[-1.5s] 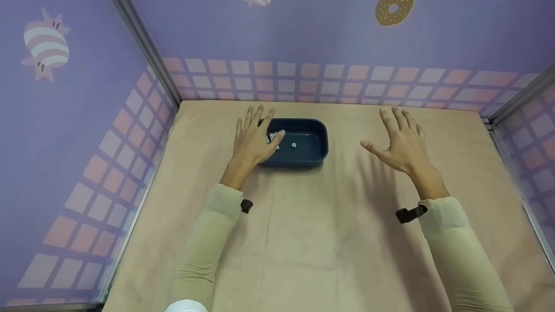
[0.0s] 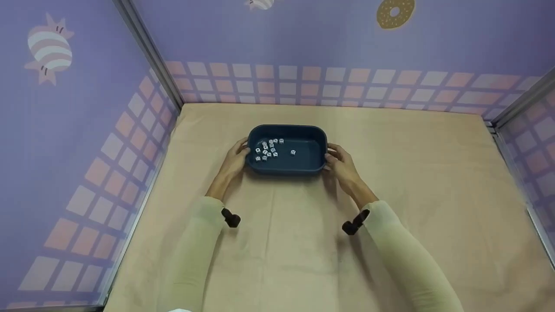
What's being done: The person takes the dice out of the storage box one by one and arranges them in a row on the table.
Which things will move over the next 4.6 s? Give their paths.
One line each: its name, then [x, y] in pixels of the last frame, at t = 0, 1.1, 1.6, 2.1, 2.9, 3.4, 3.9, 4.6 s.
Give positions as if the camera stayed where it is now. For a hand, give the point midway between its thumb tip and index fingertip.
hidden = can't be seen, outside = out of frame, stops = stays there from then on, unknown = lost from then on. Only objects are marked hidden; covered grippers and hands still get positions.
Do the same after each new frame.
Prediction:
dark blue storage box: [287, 150] [281, 165] stops
small white die: [293, 152] [293, 152] [290, 160] [288, 165] [288, 162] [331, 155] [342, 169] [342, 172]
right hand: [322, 147] [301, 148] [283, 160] [284, 165] [285, 161] [327, 154] [339, 167] [338, 169]

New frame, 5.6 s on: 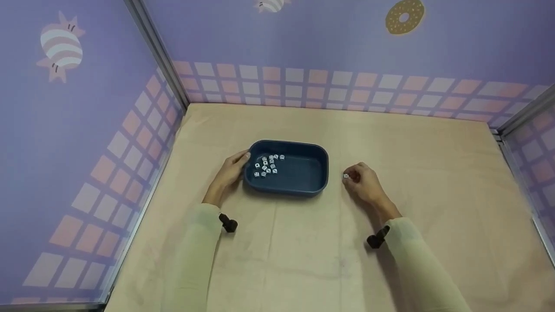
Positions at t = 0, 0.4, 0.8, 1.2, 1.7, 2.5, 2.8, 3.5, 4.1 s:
small white die: [275, 171] [275, 171] [275, 171] [275, 171] [275, 171] [274, 171] [274, 171] [279, 162] [340, 159]
right hand: [342, 174] [341, 169] [319, 153] [283, 158] [273, 163] [270, 169] [271, 170] [275, 160] [336, 157]

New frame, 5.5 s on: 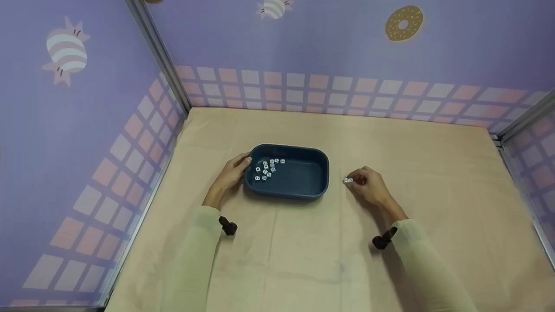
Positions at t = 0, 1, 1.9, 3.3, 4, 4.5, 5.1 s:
small white die: [273, 169] [273, 169] [273, 169] [275, 176] [279, 170] [320, 165] [357, 179]
right hand: [345, 178] [345, 170] [275, 164] [272, 174] [276, 168] [316, 163] [353, 176]

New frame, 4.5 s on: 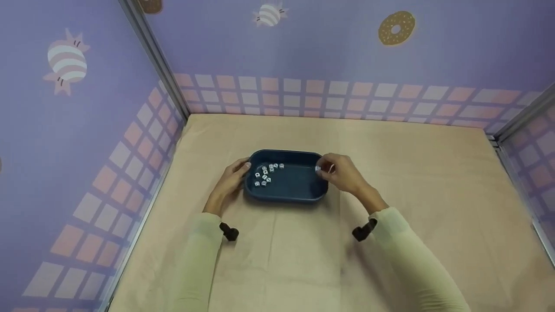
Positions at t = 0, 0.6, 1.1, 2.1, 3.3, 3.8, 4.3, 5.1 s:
small white die: [317, 168] [355, 181] stops
right hand: [314, 167] [351, 179] [350, 182] [347, 182] [292, 161] [269, 169] [265, 179] [266, 180]

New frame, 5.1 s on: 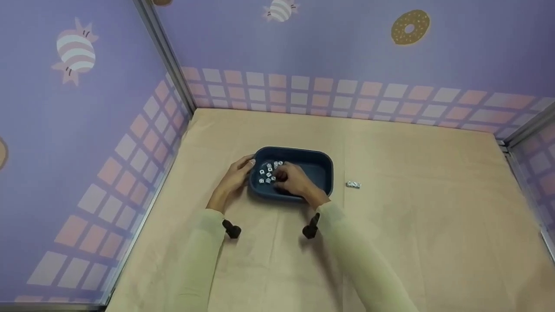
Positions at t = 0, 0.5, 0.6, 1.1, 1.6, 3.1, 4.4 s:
small white die: [273, 179] [274, 181] [275, 181] [278, 180] [310, 176] [361, 186] hidden
right hand: [270, 177] [270, 178] [271, 178] [274, 177] [306, 174] [357, 183] [353, 175]

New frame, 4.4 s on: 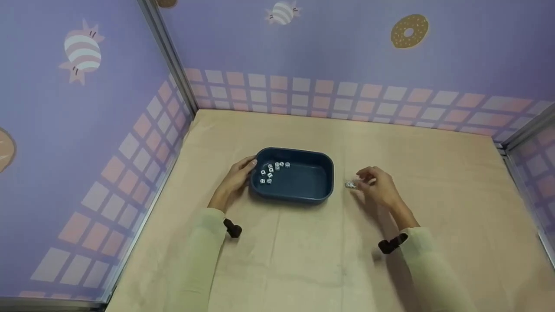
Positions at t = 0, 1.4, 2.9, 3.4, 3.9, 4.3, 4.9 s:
small white die: [287, 165] [287, 165] [288, 175] [342, 173] [365, 184] stops
right hand: [352, 175] [283, 164] [286, 173] [338, 171] [362, 182] stops

